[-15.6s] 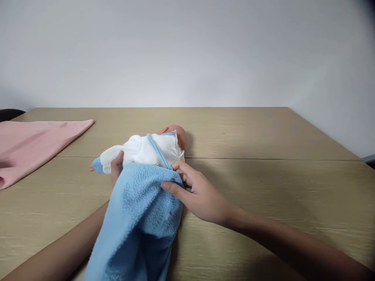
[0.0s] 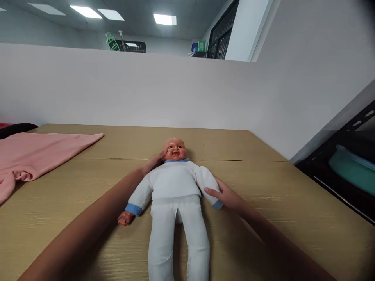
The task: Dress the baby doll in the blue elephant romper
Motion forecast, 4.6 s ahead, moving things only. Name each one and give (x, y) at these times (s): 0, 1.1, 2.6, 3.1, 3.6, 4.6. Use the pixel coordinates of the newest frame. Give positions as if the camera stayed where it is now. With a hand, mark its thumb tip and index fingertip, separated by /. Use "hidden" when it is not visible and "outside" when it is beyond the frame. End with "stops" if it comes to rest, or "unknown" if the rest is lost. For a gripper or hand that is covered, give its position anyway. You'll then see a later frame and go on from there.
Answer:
baby doll in white outfit: (175, 191) (179, 175) stops
blue elephant romper: hidden hidden hidden outside outside (163, 266)
left hand: (169, 149)/(175, 149) (177, 141)/(181, 147) unknown
right hand: (204, 188)/(204, 180) (209, 185)/(212, 181) unknown

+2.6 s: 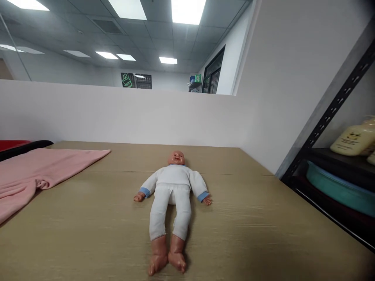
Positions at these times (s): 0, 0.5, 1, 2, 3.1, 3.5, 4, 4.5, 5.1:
blue elephant romper: hidden outside outside (158, 241) (180, 251) (171, 274) (176, 276) (174, 256) (170, 259)

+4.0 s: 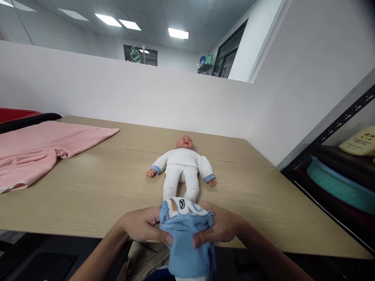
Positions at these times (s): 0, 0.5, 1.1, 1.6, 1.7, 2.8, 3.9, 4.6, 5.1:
blue elephant romper: (187, 234) (186, 220) (180, 223) (175, 230) (174, 227) (176, 208) (182, 199) (190, 204) (188, 212)
left hand: (174, 244)/(182, 238) (167, 206)/(179, 213) (175, 215)/(173, 215) (160, 227)/(163, 218) (160, 223)/(161, 217) (160, 209)/(166, 196) (167, 174)/(167, 177) (197, 190)/(198, 187) (192, 194)/(195, 192)
right hand: (194, 256)/(180, 233) (186, 198)/(175, 198) (180, 219)/(177, 192) (179, 228)/(171, 215) (181, 225)/(173, 204) (182, 211)/(179, 203) (199, 189)/(197, 183) (205, 200)/(198, 191) (204, 222)/(192, 205)

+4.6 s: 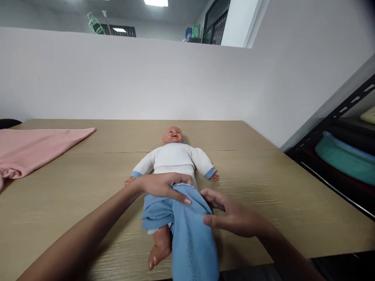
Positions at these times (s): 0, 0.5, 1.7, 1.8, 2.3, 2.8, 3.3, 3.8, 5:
blue elephant romper: (185, 215) (178, 224) (188, 232) (188, 232) (196, 228) (190, 224) (183, 215) (182, 203) (181, 179)
left hand: (189, 204)/(192, 198) (183, 211)/(188, 204) (185, 237)/(192, 229) (182, 238)/(191, 223) (197, 232)/(194, 213) (196, 222)/(196, 205) (196, 216)/(192, 204) (179, 209)/(171, 190) (163, 157)/(163, 161)
right hand: (201, 220)/(191, 202) (201, 260)/(184, 224) (196, 240)/(202, 217) (199, 243)/(203, 226) (207, 237)/(210, 225) (204, 231)/(208, 225) (206, 225)/(207, 213) (200, 177)/(197, 179) (187, 151)/(186, 152)

